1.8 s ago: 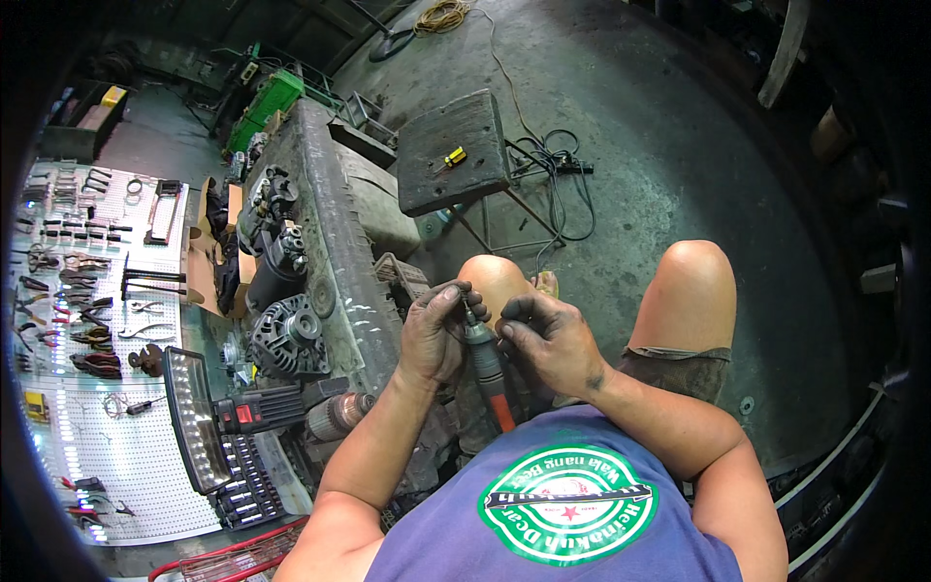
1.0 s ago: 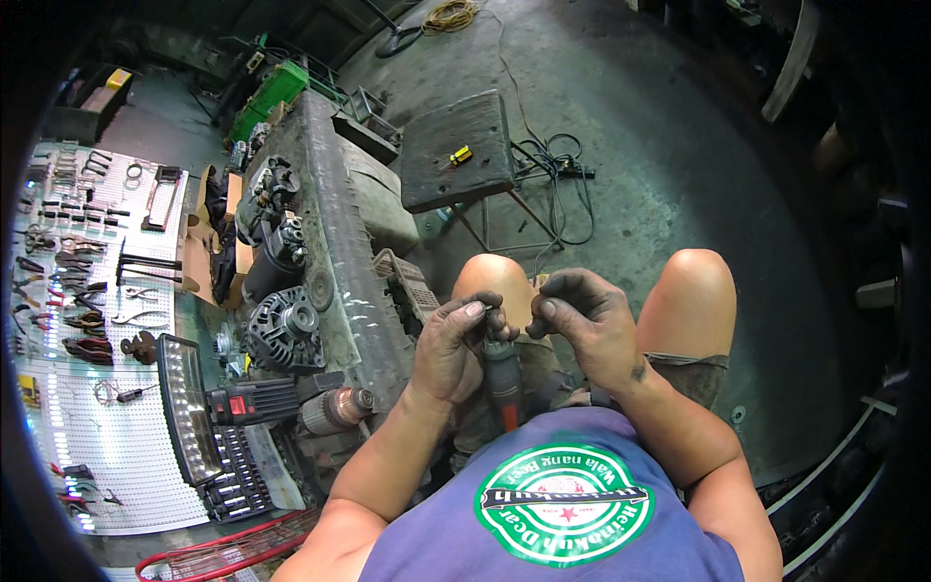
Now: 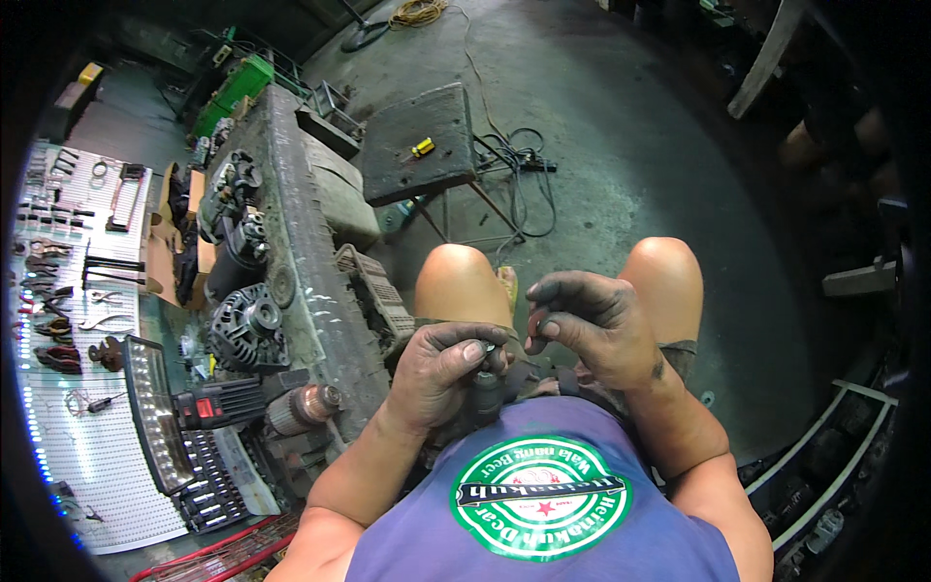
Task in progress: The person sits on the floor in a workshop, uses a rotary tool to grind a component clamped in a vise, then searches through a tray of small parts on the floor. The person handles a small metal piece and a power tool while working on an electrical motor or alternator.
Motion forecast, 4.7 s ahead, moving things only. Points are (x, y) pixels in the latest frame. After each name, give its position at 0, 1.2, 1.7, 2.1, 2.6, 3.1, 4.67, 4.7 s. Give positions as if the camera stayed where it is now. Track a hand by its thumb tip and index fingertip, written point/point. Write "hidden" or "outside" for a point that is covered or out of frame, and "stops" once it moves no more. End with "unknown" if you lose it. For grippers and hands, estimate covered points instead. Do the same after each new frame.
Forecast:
grey and red rotary tool: (486, 390) (536, 398) (526, 395) (529, 396) (526, 398) stops
small reddish cutting disc: (532, 323) hidden (526, 368) (529, 365) (530, 357) (527, 359) stops
left hand: (476, 348)/(500, 334) (521, 385)/(544, 364) (520, 377)/(532, 358) (522, 378)/(532, 356) (528, 375)/(530, 345) (530, 375)/(518, 349) stops
right hand: (540, 327)/(531, 308) (541, 385)/(535, 358) (530, 384)/(528, 361) (544, 380)/(525, 360) (561, 365)/(529, 354) (542, 357)/(526, 351) (525, 370)/(529, 352) (526, 370)/(529, 352)

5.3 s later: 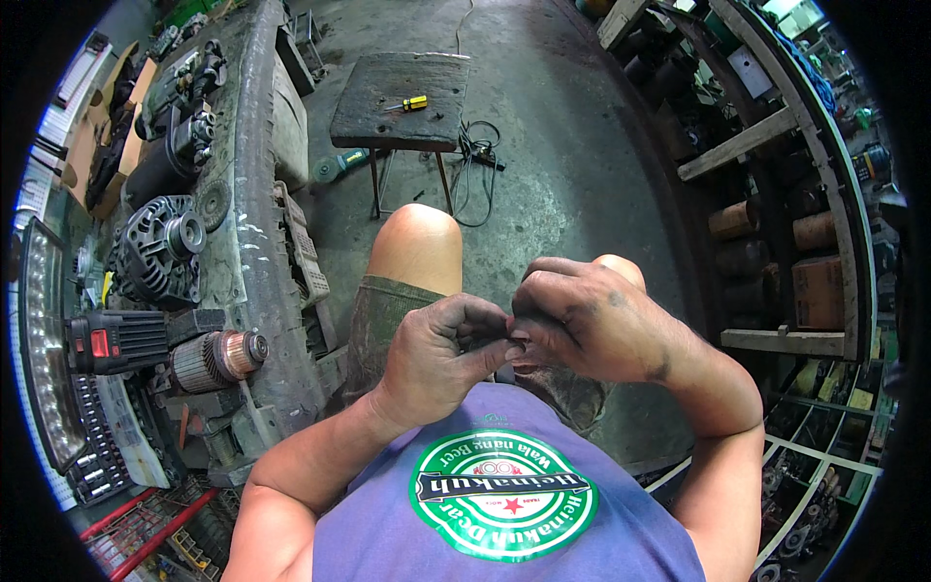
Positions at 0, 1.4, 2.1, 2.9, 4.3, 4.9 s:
grey and red rotary tool: (503, 374) hidden hidden hidden hidden (515, 356)
small reddish cutting disc: (514, 333) hidden hidden hidden (420, 319) (532, 355)
left hand: (515, 348)/(505, 325) (451, 359)/(442, 339) (388, 350)/(386, 330) (403, 319)/(419, 268) (423, 341)/(426, 296) (539, 371)/(530, 357)
right hand: (518, 344)/(523, 319) (449, 341)/(442, 333) (368, 344)/(364, 335) (200, 364)/(189, 347) (301, 286)/(301, 254) (557, 358)/(555, 337)

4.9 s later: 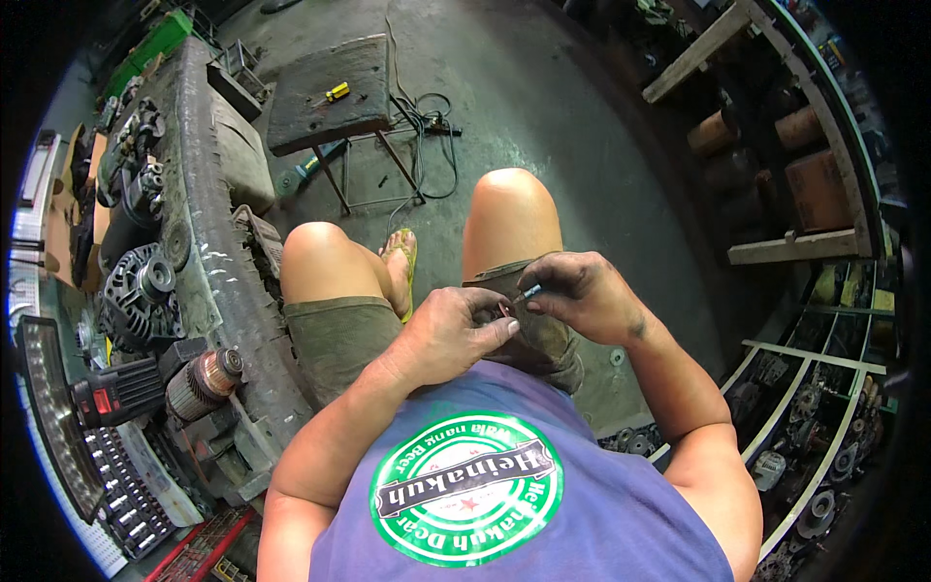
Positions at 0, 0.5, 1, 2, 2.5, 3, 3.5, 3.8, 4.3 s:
small metal screwdriver bit: (531, 291) (518, 295) (514, 293) (508, 292) (504, 297) (508, 292) (501, 296) (503, 297) (510, 291)
left hand: (514, 325)/(505, 312) (507, 321)/(497, 312) (504, 320)/(497, 307) (487, 318)/(479, 304) (492, 323)/(486, 306) (492, 317)/(487, 305) (490, 320)/(485, 307) (493, 319)/(485, 304) (503, 320)/(489, 298)
right hand: (531, 307)/(522, 284) (522, 310)/(514, 290) (519, 305)/(510, 288) (508, 302)/(496, 286) (514, 301)/(501, 288) (508, 295)/(499, 290) (507, 296)/(494, 292) (513, 297)/(506, 293) (508, 295)/(498, 290)

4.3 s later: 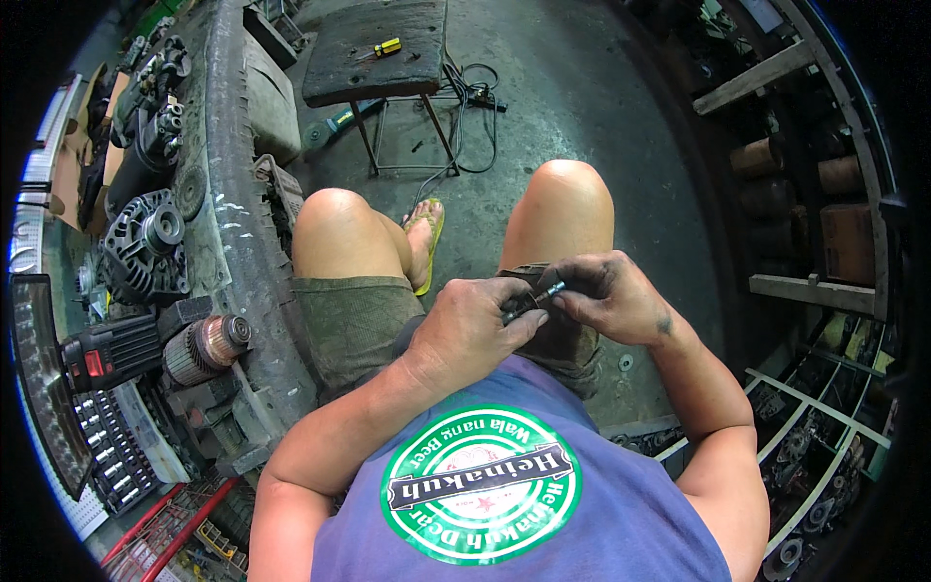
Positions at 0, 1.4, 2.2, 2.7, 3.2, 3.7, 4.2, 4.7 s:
grey and red rotary tool: (514, 308) (503, 304) (501, 306) stops
small metal screwdriver bit: (551, 291) (534, 291) (540, 284) (531, 295) (531, 288) (535, 283) (530, 290) (536, 287)
left hand: (540, 320)/(527, 294) (532, 312)/(522, 284) (531, 316)/(517, 286) (528, 318)/(517, 290) (528, 314)/(522, 288) (523, 310)/(516, 290) stops
right hand: (550, 296)/(539, 288) (540, 282)/(530, 280) (536, 290)/(525, 279) (536, 283)/(531, 283) (539, 285)/(533, 283) (538, 286)/(526, 278) (538, 280)/(536, 282) (541, 288)/(526, 281)

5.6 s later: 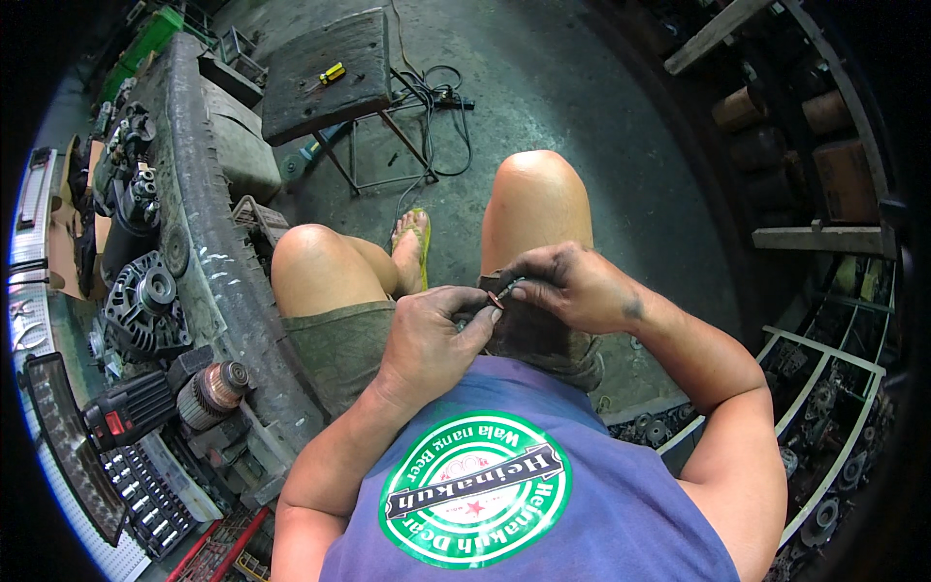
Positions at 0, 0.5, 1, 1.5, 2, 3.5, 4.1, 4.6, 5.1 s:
grey and red rotary tool: (468, 314) (468, 314) (467, 314) (460, 317) (454, 315) (458, 314) (480, 309) (491, 303) (478, 305)
right hand: (513, 290)/(503, 284) (512, 289)/(503, 281) (502, 280)/(496, 280) (508, 286)/(505, 286) (502, 286)/(495, 281) (509, 291)/(497, 282) (515, 280)/(504, 276) (523, 274)/(527, 281) (513, 284)/(504, 280)

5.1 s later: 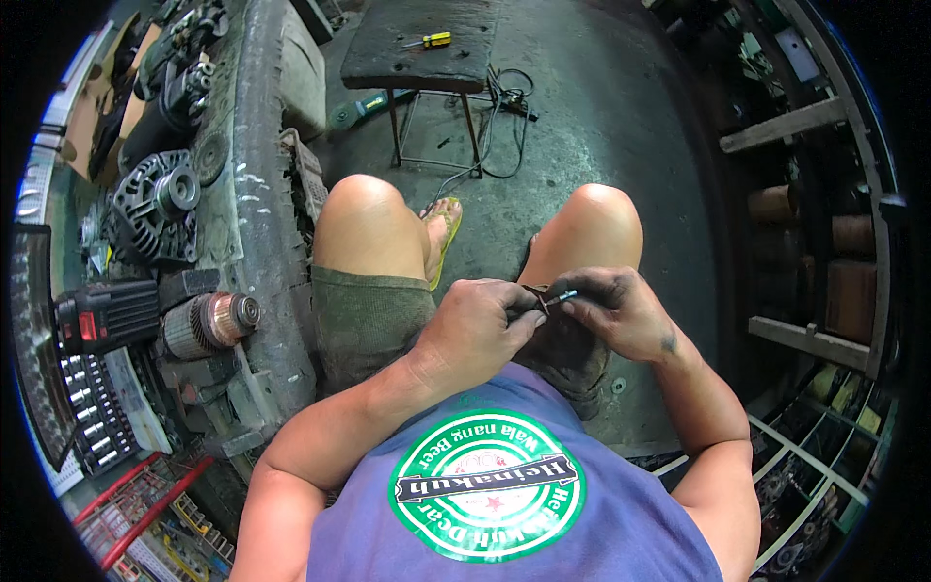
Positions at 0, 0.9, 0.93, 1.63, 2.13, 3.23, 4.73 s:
grey and red rotary tool: (521, 311) (498, 321) (498, 320) (500, 314) (495, 316) (494, 318) (427, 376)
small reddish cutting disc: (543, 306) (525, 310) (525, 310) (521, 305) (521, 306) (521, 307) (430, 328)
small metal screwdriver bit: (561, 297) (538, 305) (539, 305) (544, 298) (547, 293) hidden hidden
left hand: (538, 317)/(533, 305) (523, 324)/(519, 313) (522, 325)/(517, 315) (523, 316)/(523, 297) (518, 316)/(515, 307) (516, 318)/(514, 310) (446, 347)/(448, 326)
right hand: (563, 302)/(552, 295) (549, 302)/(543, 302) (548, 301)/(543, 302) (542, 294)/(539, 293) (549, 300)/(536, 296) (546, 304)/(540, 301) (463, 366)/(443, 300)

